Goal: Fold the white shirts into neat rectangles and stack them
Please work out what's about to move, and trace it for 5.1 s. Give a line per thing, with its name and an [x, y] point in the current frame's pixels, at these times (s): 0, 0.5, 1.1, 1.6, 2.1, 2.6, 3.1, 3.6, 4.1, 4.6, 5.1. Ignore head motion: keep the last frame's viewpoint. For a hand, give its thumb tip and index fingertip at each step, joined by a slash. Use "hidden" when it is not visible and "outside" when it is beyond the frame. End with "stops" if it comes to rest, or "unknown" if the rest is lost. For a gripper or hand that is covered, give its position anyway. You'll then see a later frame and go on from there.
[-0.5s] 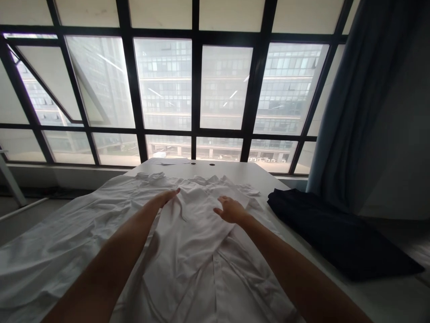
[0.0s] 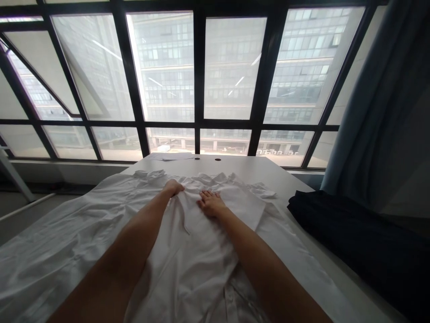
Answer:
white shirt: [208, 256] [226, 259] [249, 277] [251, 289] [237, 295] [235, 295] [224, 283] [221, 283] [223, 298] [226, 303] outside
left hand: [184, 189]/[179, 189] [212, 192]/[209, 192] [223, 286]/[215, 253] outside outside outside [189, 277]/[183, 259] [177, 277]/[177, 268] unknown
right hand: [197, 200]/[199, 191] [231, 209]/[231, 203] [301, 255]/[307, 249] [320, 279]/[311, 268] [252, 313]/[236, 270] outside/[232, 289] outside/[228, 293] outside/[225, 307] [234, 318]/[227, 286] outside/[224, 292] [239, 301]/[232, 265]

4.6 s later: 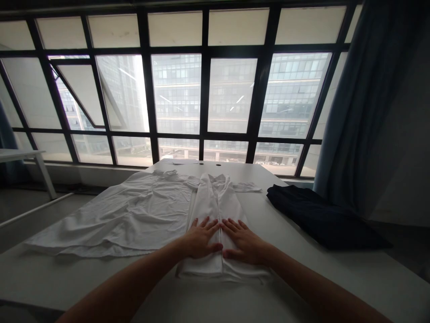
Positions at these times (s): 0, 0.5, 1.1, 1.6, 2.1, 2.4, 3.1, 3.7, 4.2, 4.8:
white shirt: [219, 224] [222, 242] [223, 228] [219, 214] [217, 212] [218, 211] [216, 210] [215, 214] [214, 219] [213, 218]
left hand: [223, 246]/[223, 224] [228, 278]/[226, 242] [231, 237]/[231, 220] [230, 230]/[229, 217] [227, 230]/[230, 219] [229, 229]/[229, 217] [228, 229]/[230, 218] [215, 191]/[214, 187] [201, 186]/[202, 183] [198, 181]/[198, 181]
right hand: [222, 253]/[219, 223] [226, 225]/[224, 215] [223, 207]/[221, 199] [228, 184]/[226, 187] [224, 180]/[225, 182] [225, 179]/[228, 181] [222, 179]/[223, 180] [220, 185]/[220, 188] [218, 187]/[220, 184] [217, 188]/[220, 184]

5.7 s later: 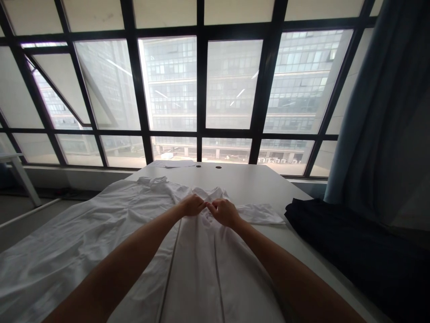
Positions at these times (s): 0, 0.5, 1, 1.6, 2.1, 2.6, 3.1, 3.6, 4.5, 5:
white shirt: [212, 254] [211, 259] [212, 254] [212, 258] [217, 303] outside outside [219, 281] [216, 243] [217, 266]
left hand: [208, 203]/[199, 211] [208, 206]/[201, 209] [195, 199]/[195, 194] [191, 192]/[187, 186] [194, 254]/[196, 235] [156, 317]/[181, 295] [183, 289]/[192, 290] [222, 228]/[217, 227] [235, 254]/[231, 232] [226, 252]/[225, 236]
right hand: [207, 205]/[211, 213] [196, 238]/[194, 235] [176, 266]/[180, 238] [173, 282]/[180, 240] [216, 262]/[212, 259] [268, 294]/[243, 259] [246, 282]/[235, 277] [228, 257]/[223, 242] [219, 195]/[220, 190] [232, 212]/[228, 201]

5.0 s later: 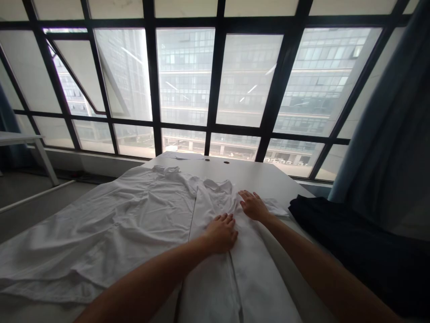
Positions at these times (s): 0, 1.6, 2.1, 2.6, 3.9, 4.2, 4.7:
white shirt: [227, 244] [223, 224] [219, 232] [224, 238] [223, 242] [218, 240] [216, 240]
left hand: [238, 232]/[236, 220] [201, 219]/[197, 221] [197, 200]/[193, 207] unknown
right hand: [242, 201]/[238, 192] [245, 225]/[245, 231] [240, 216]/[243, 222] [254, 240]/[257, 246] [223, 237]/[224, 219] [220, 212]/[222, 200] [218, 203]/[222, 196]

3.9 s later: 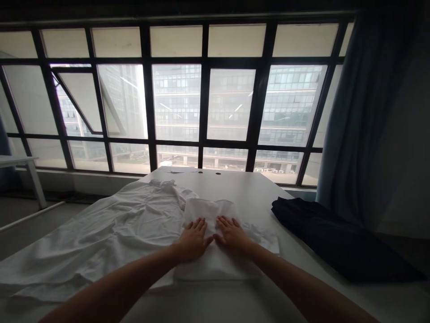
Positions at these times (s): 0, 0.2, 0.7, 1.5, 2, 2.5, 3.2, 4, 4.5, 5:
white shirt: [214, 240] [210, 241] [209, 242] [213, 243] [212, 241] [209, 235] [204, 238] [205, 240] [211, 239] [207, 239]
left hand: [213, 237]/[209, 225] [207, 215]/[202, 206] [202, 210]/[198, 203] [191, 226]/[189, 226] [191, 231]/[192, 222] [194, 202]/[191, 196] [198, 235]/[193, 223] stops
right hand: [214, 235]/[215, 221] [211, 215]/[212, 206] [210, 209]/[213, 203] [224, 212]/[226, 210] [225, 206]/[224, 202] [251, 225]/[251, 215] [209, 217]/[213, 209] [205, 231]/[205, 220] [259, 205]/[261, 201] [217, 224]/[219, 215]

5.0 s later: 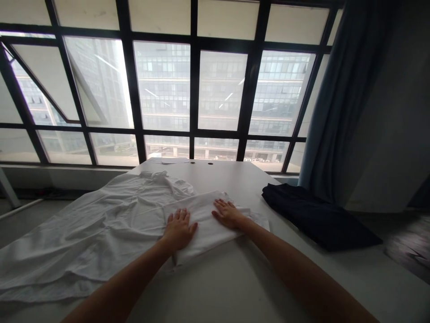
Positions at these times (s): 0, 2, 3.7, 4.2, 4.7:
white shirt: [203, 225] [225, 251] [317, 210] stops
white shirt: [101, 231] [101, 231] [109, 226] [139, 233] [190, 238]
left hand: [196, 222]/[190, 213] [205, 241]/[198, 247] unknown
right hand: [212, 211]/[214, 202] [239, 215]/[240, 218] [243, 210]/[246, 207] [286, 156]/[287, 155] [261, 185]/[263, 184]

